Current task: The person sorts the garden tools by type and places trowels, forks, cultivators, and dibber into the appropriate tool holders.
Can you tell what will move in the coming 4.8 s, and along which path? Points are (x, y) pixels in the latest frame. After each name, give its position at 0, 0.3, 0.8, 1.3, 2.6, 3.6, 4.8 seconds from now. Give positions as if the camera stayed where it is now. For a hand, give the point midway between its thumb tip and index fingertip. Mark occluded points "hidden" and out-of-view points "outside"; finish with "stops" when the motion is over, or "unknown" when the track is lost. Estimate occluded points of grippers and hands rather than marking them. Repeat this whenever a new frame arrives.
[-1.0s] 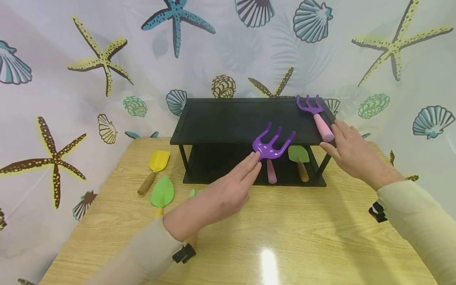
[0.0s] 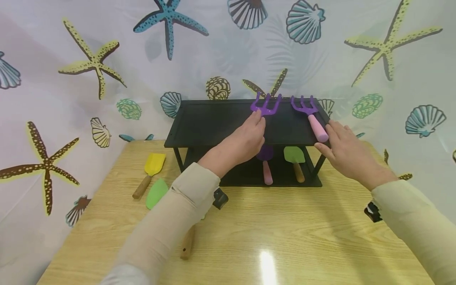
left hand: (259, 133) (260, 130) (271, 129) (278, 127) (258, 117) (223, 157) (203, 206)

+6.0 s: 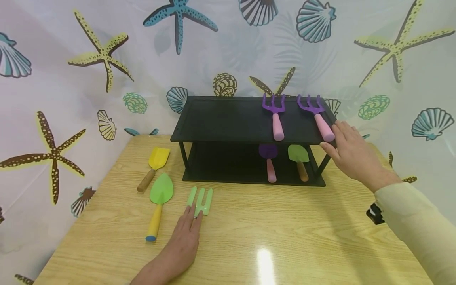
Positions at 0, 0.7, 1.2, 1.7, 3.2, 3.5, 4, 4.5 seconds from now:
light green fork with wooden handle: (198, 208) (198, 207) (199, 203) (202, 193) (210, 169) (212, 158) (223, 136) (231, 119)
left hand: (202, 217) (200, 218) (200, 214) (202, 205) (207, 184) (209, 174) (220, 152) (230, 134)

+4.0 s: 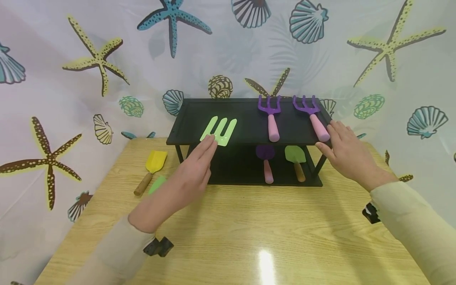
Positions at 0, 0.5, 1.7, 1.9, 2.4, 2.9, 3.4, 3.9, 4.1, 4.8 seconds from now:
light green fork with wooden handle: (216, 139) (224, 122) (235, 110) (236, 111) (237, 112) (238, 113) (236, 113) (232, 112) stops
left hand: (216, 154) (225, 136) (237, 127) (241, 127) (245, 122) (243, 123) (238, 130) (237, 124) (236, 122) (213, 131)

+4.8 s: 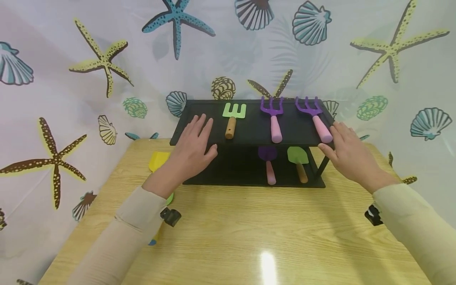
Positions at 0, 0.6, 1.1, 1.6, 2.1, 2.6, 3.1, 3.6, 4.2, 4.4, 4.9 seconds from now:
green trowel with yellow and blue handle: (169, 200) (169, 200) (169, 200) (169, 200) (169, 200) (169, 200) (161, 202) (163, 201) (173, 203) (175, 202) (189, 199)
left hand: (216, 132) (196, 150) (182, 166) (175, 183) (173, 194) (169, 204) (170, 211) (169, 211) (174, 212) (177, 211) (190, 208)

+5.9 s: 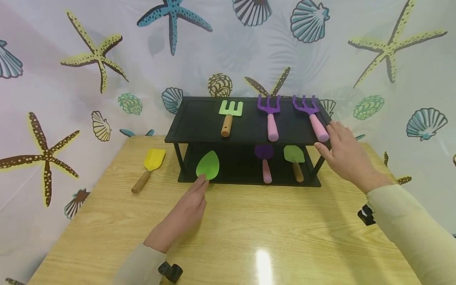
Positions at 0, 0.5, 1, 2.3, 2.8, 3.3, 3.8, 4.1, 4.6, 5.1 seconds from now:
green trowel with yellow and blue handle: (205, 174) (217, 164) (226, 158) (234, 155) (234, 155) (235, 156) stops
left hand: (209, 186) (220, 174) (229, 166) (239, 164) (241, 164) (241, 164) (243, 163) (240, 161) (228, 164) (215, 169)

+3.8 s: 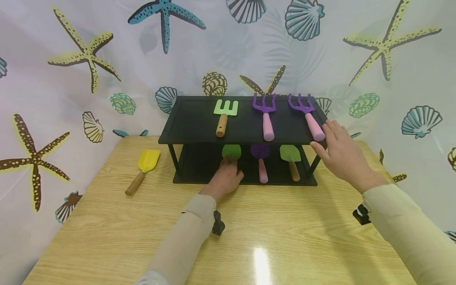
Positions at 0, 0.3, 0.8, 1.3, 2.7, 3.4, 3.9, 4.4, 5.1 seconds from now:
left hand: (239, 163) (235, 161) (224, 164) (210, 170) (167, 175) (148, 171) (153, 174) (150, 174) (151, 178)

